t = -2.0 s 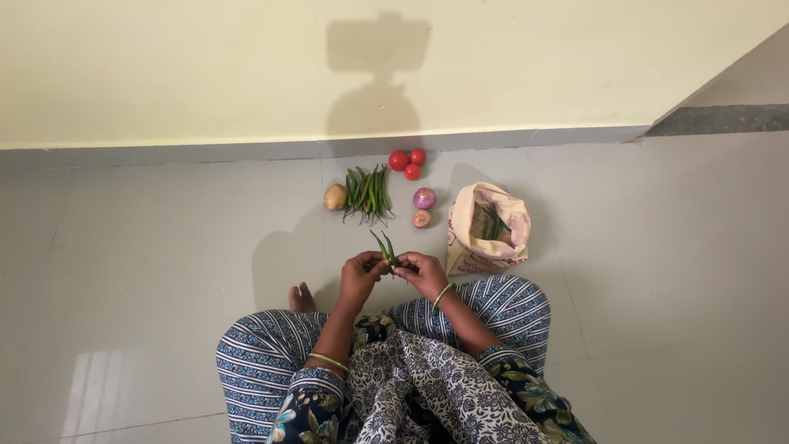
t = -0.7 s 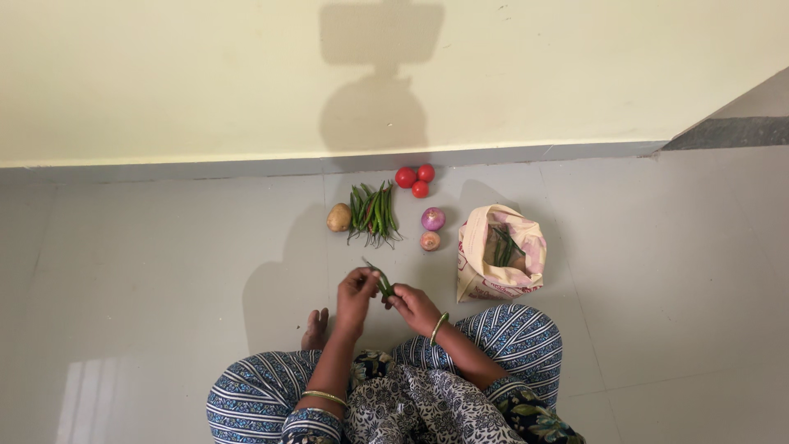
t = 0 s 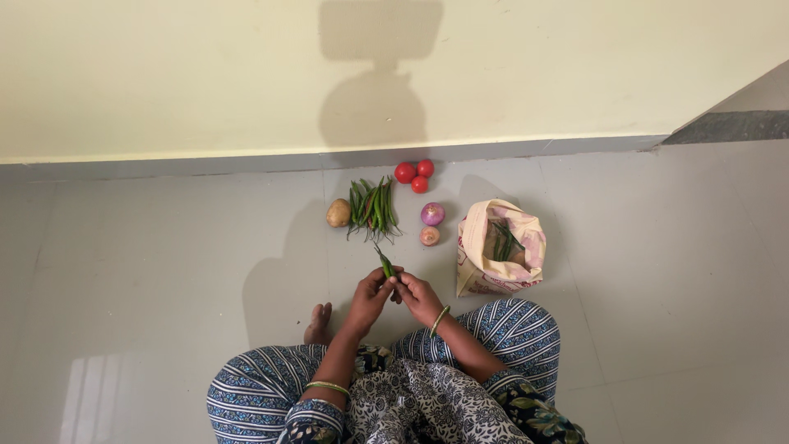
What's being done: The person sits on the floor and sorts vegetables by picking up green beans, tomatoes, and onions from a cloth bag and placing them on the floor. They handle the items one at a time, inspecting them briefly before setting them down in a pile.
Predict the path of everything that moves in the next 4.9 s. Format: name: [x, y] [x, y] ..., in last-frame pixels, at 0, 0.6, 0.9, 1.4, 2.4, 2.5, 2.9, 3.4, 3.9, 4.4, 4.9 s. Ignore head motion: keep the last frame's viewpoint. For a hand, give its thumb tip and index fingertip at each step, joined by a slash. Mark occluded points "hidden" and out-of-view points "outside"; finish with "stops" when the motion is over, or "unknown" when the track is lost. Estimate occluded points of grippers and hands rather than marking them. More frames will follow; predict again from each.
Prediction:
small bunch of green chilies: [387, 268] [371, 287] [397, 265] [383, 279] [389, 265] [387, 266] [381, 282] [390, 269] [382, 281] [396, 264] [388, 269]
left hand: [395, 279]/[402, 271] [341, 257]/[353, 257] [384, 271]/[394, 268] [371, 266]/[382, 266] [392, 275]/[394, 276] [390, 273]/[392, 272] [375, 267]/[378, 271] [378, 268]/[379, 263] [381, 269]/[381, 271] [371, 264]/[372, 259] [386, 272]/[386, 270]
right hand: [394, 284]/[391, 285] [386, 298]/[382, 299] [401, 281]/[396, 282] [393, 294]/[390, 297] [393, 289]/[390, 287] [392, 291]/[389, 290] [389, 298]/[385, 297] [395, 288]/[392, 287] [390, 297]/[389, 297] [398, 281]/[393, 285] [392, 292]/[390, 292]

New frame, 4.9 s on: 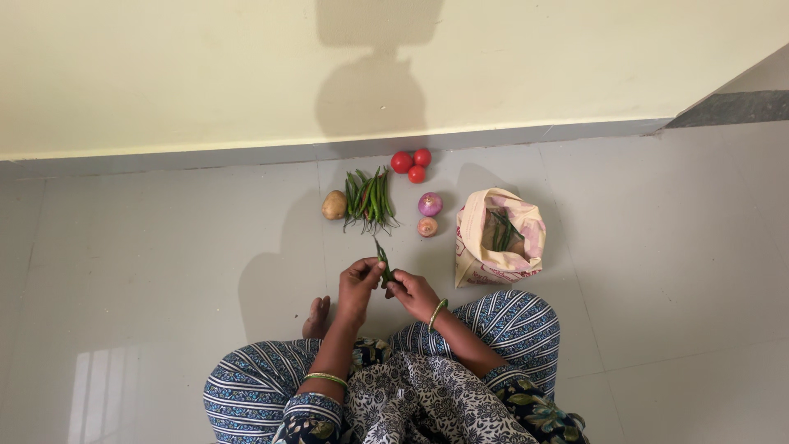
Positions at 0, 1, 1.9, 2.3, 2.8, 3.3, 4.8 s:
small bunch of green chilies: [385, 263] [382, 260] [392, 256] [385, 264] [383, 272] [414, 248] [415, 243]
left hand: [382, 266]/[383, 263] [388, 269]/[389, 262] [381, 265]/[382, 258] [383, 268]/[384, 266] [359, 259]/[360, 258] [364, 245]/[362, 245] [373, 229]/[363, 218]
right hand: [389, 286]/[388, 285] [389, 283]/[388, 282] [393, 278]/[388, 278] [390, 284]/[387, 286] [388, 291]/[386, 297] [411, 265]/[404, 273] [415, 262]/[406, 269]

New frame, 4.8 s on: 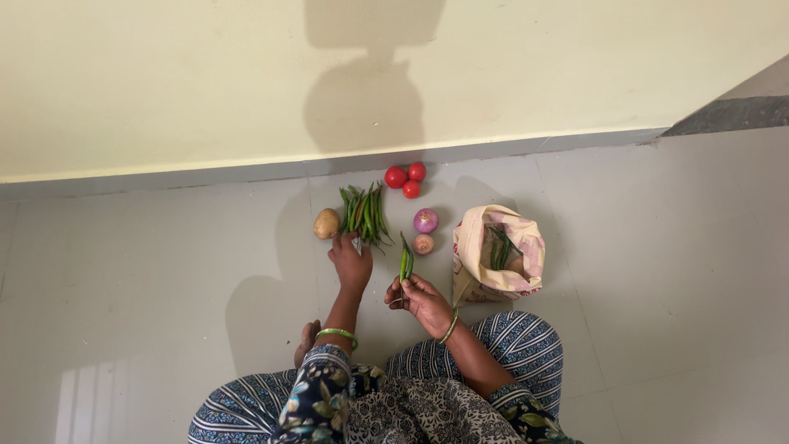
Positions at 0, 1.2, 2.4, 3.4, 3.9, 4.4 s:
small bunch of green chilies: [406, 261] [372, 292] [375, 286] [375, 292] [366, 301] [383, 278]
left hand: [364, 244]/[352, 234] [342, 274]/[350, 272] [376, 286]/[375, 283] [377, 290]/[373, 281] [349, 278]/[347, 271] [384, 291]/[384, 287]
right hand: [406, 281]/[397, 288] [380, 310]/[381, 315] [383, 308]/[377, 308] [383, 310]/[381, 311] [379, 318]/[380, 320] [389, 300]/[384, 302]

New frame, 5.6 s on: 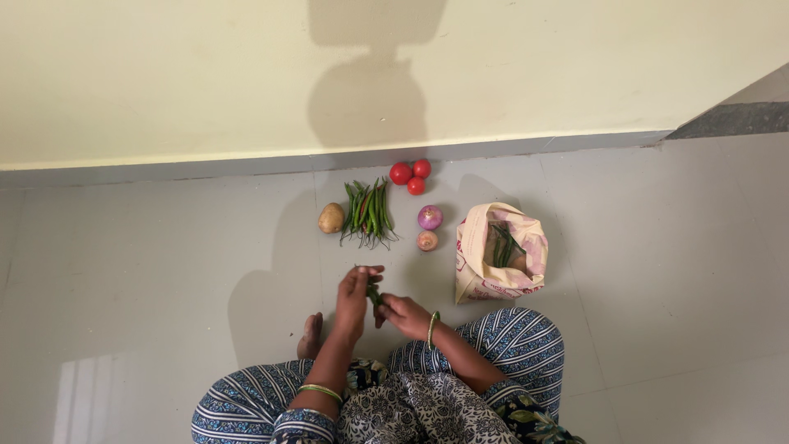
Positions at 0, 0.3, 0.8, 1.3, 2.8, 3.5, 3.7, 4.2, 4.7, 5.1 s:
small bunch of green chilies: [374, 292] [380, 281] [369, 295] [395, 268] [370, 293] [384, 269] [380, 280] [374, 286] [368, 292] [386, 267]
left hand: [362, 268]/[375, 272] [344, 265]/[353, 260] [355, 267]/[370, 270] [394, 285]/[396, 275] [349, 268]/[363, 269] [387, 276]/[392, 278] [381, 275]/[384, 277] [370, 270]/[373, 272] [349, 262]/[350, 262] [385, 275]/[386, 274]
right hand: [380, 308]/[378, 313] [383, 297]/[381, 303] [379, 313]/[378, 319] [396, 285]/[391, 293] [379, 309]/[382, 315] [387, 293]/[386, 297] [385, 300]/[385, 302] [380, 304]/[375, 308] [378, 311]/[379, 318] [389, 290]/[386, 296]

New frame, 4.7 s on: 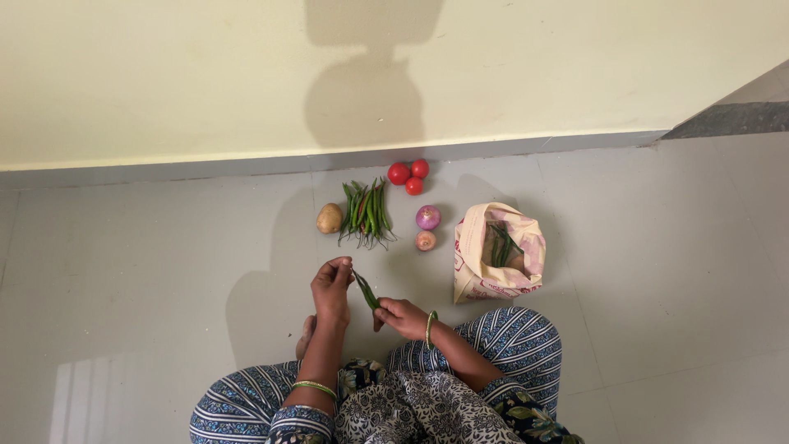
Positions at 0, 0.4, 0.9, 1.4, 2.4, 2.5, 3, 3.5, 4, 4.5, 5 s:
small bunch of green chilies: [366, 291] [384, 266] [365, 294] [385, 266] [356, 194] [357, 191] [356, 197] hidden hidden hidden hidden
left hand: [347, 262]/[348, 261] [383, 274]/[385, 273] [350, 264]/[353, 263] [389, 283]/[378, 277] [369, 214]/[358, 206] [367, 210]/[357, 203] [366, 222]/[361, 213] [342, 285]/[339, 277] [339, 289]/[337, 281] [349, 289]/[347, 281] [349, 289]/[347, 282]
right hand: [377, 310]/[378, 317] [388, 289]/[384, 295] [377, 313]/[381, 317] [389, 290]/[388, 291] [390, 282]/[390, 269] [390, 281]/[390, 269] [388, 282]/[387, 271] [430, 256]/[430, 241] [493, 266]/[483, 256] [467, 276]/[465, 249] [472, 289]/[477, 267]

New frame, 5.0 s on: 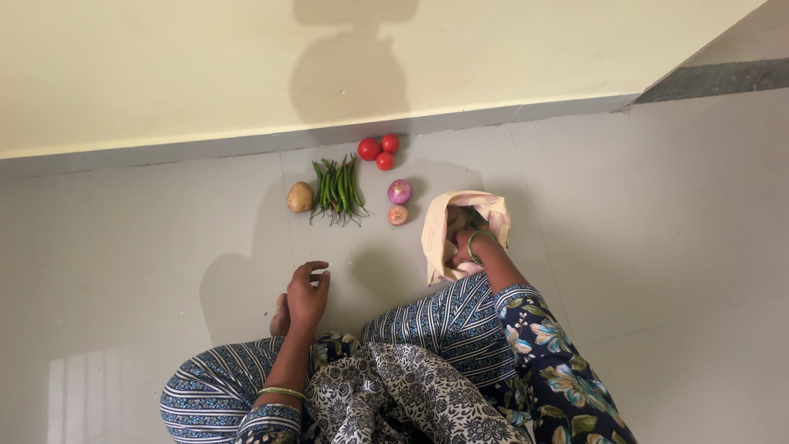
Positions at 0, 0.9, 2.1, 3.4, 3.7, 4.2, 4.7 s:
pale pink onion: hidden [440, 220] [360, 276] [358, 274] [349, 266] [358, 276] [343, 262]
left hand: [326, 273]/[324, 266] [324, 273]/[321, 266] [363, 286]/[354, 267] [363, 287]/[352, 261] [351, 275]/[344, 253] [359, 284]/[356, 263] [346, 271]/[337, 252]
right hand: [452, 267]/[457, 246] [431, 231]/[440, 207] [357, 293]/[354, 262] [358, 294]/[350, 257] [358, 294]/[355, 248] stops

